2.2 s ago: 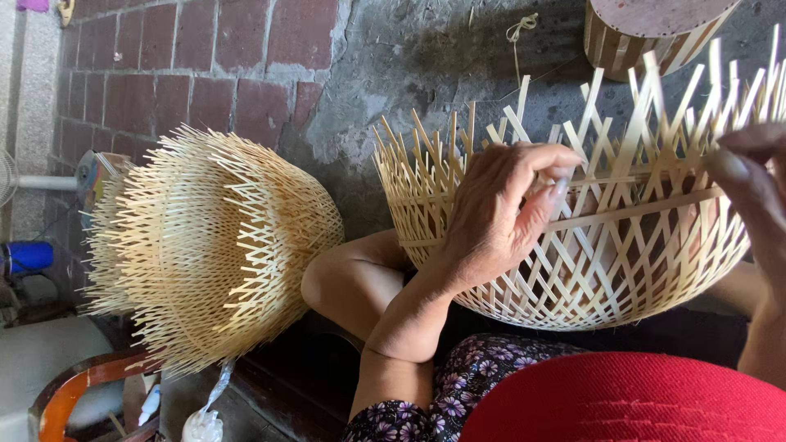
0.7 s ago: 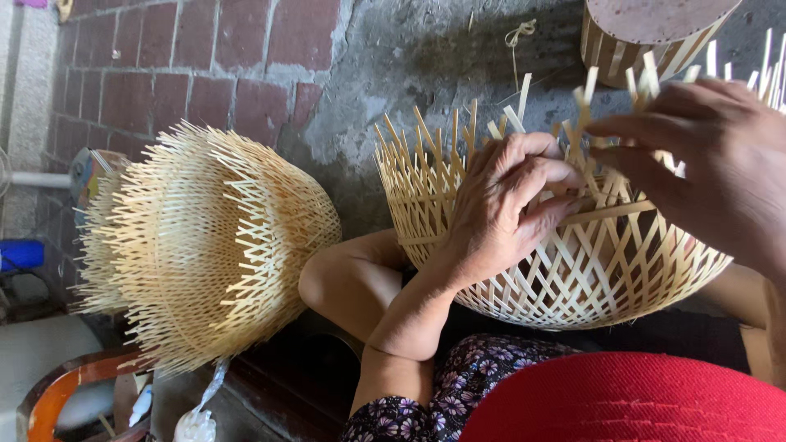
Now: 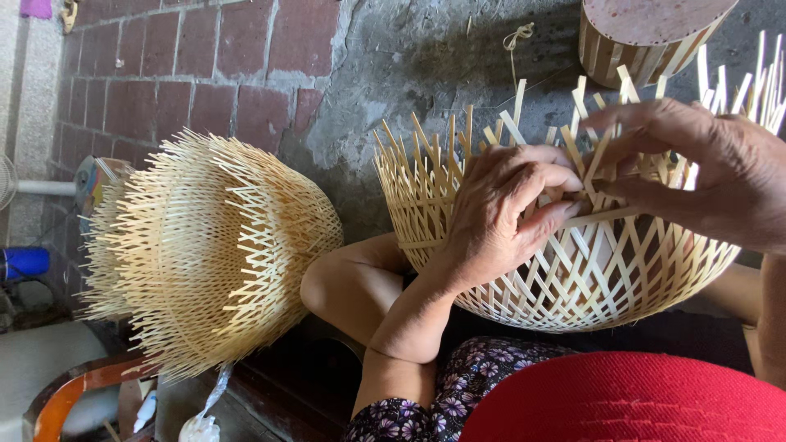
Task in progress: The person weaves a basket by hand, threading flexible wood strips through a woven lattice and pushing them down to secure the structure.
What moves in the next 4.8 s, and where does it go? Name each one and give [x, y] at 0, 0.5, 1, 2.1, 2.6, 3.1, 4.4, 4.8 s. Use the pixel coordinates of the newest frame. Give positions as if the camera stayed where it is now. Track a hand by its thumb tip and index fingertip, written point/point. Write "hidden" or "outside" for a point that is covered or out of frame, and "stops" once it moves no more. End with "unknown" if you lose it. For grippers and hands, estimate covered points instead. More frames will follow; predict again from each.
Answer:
open-lattice bamboo basket: [583, 217] [583, 221] [577, 219] [573, 217] [568, 219] [572, 221] [534, 214] [542, 219]
thin bamboo weaving strip: [592, 196] [592, 195] [592, 198] [591, 192] [590, 188] [583, 190] [592, 179] [583, 184]
left hand: [578, 211]/[571, 185] [575, 208]/[567, 183] [576, 209]/[573, 186] [570, 204]/[584, 175] [567, 204]/[577, 166] [570, 218]/[568, 161] [537, 177]/[508, 171] [530, 186]/[488, 142]
right hand: [612, 182]/[598, 125] [626, 179]/[635, 109] [670, 238]/[671, 220] [633, 262]/[656, 221] [637, 261]/[659, 222] [604, 198]/[607, 169] [625, 179]/[635, 182] [617, 179]/[629, 181]

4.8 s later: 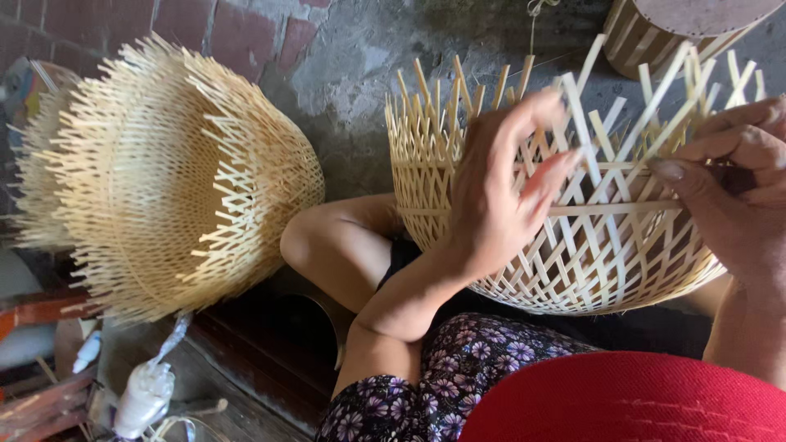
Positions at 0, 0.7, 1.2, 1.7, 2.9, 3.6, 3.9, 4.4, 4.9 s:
open-lattice bamboo basket: [583, 199] [588, 205] [587, 205] [594, 209] [597, 204] [600, 210] [594, 210] stops
thin bamboo weaving strip: [624, 166] [620, 176] [623, 175] [634, 173] [629, 164] [618, 150] [608, 157] [624, 163] [621, 164]
left hand: [589, 160]/[557, 101] [593, 235]/[575, 164] [597, 233]/[588, 159] [593, 210]/[595, 161] [582, 182]/[590, 139] [578, 189]/[587, 143] [584, 189]/[583, 144] [589, 198]/[588, 161] [588, 185]/[585, 163]
right hand: [665, 164]/[677, 167] [666, 173]/[681, 180] [668, 171]/[687, 175] [676, 168]/[686, 175] [677, 157]/[689, 161] [657, 129]/[678, 118] [626, 140]/[653, 125] [670, 165]/[671, 157] [669, 166]/[681, 147]

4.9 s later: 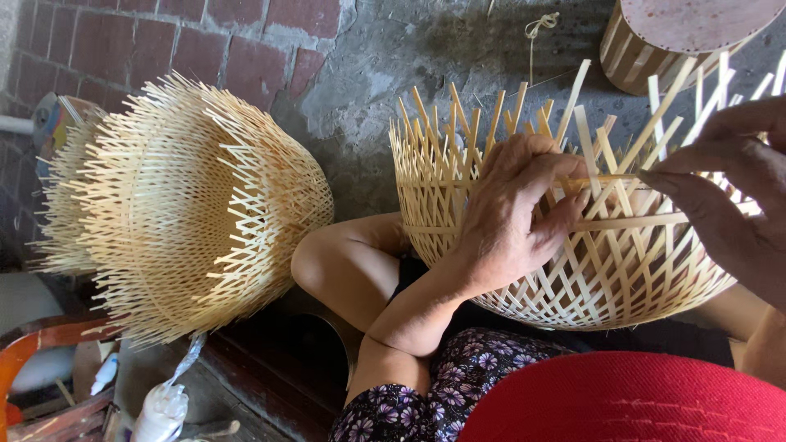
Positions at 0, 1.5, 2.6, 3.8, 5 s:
open-lattice bamboo basket: [586, 217] [602, 210] [620, 216] [589, 214] [588, 217]
thin bamboo weaving strip: [610, 178] [636, 173] [648, 175] [615, 176] [635, 178]
left hand: [579, 198]/[575, 178] [600, 200]/[611, 166] [601, 202]/[610, 149] [577, 188]/[586, 161] [588, 193]/[574, 177]
right hand: [658, 180]/[668, 163] [645, 197]/[648, 167] [642, 198]/[624, 174] [650, 179]/[647, 174] [637, 207]/[648, 175]

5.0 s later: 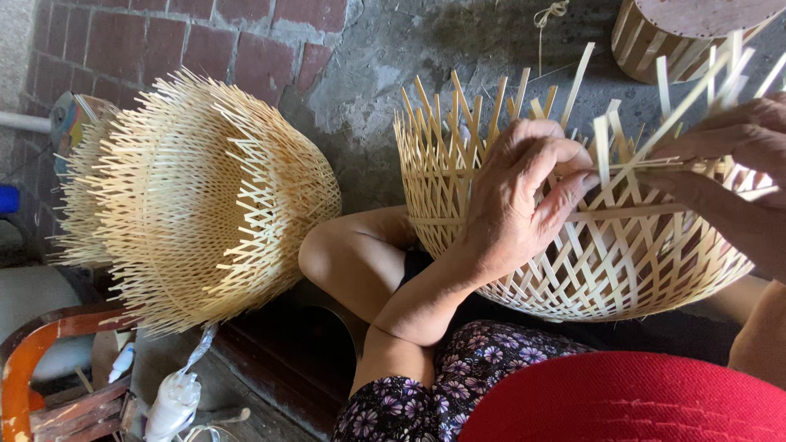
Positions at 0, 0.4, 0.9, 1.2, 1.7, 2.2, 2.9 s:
thin bamboo weaving strip: [639, 165] [614, 175] [612, 169] [617, 168] [625, 168] [594, 168] [599, 173]
left hand: [591, 181]/[576, 165] [585, 168]/[575, 158] [586, 174]/[575, 162] [582, 175]/[573, 162] [577, 179]/[576, 162] [547, 164]/[550, 142] [558, 189]/[546, 158]
right hand: [642, 194]/[653, 162] [629, 194]/[629, 172] [621, 168]/[629, 143] [612, 178]/[610, 163] [614, 166]/[625, 151] [626, 162]/[638, 158] [648, 160]/[651, 156]

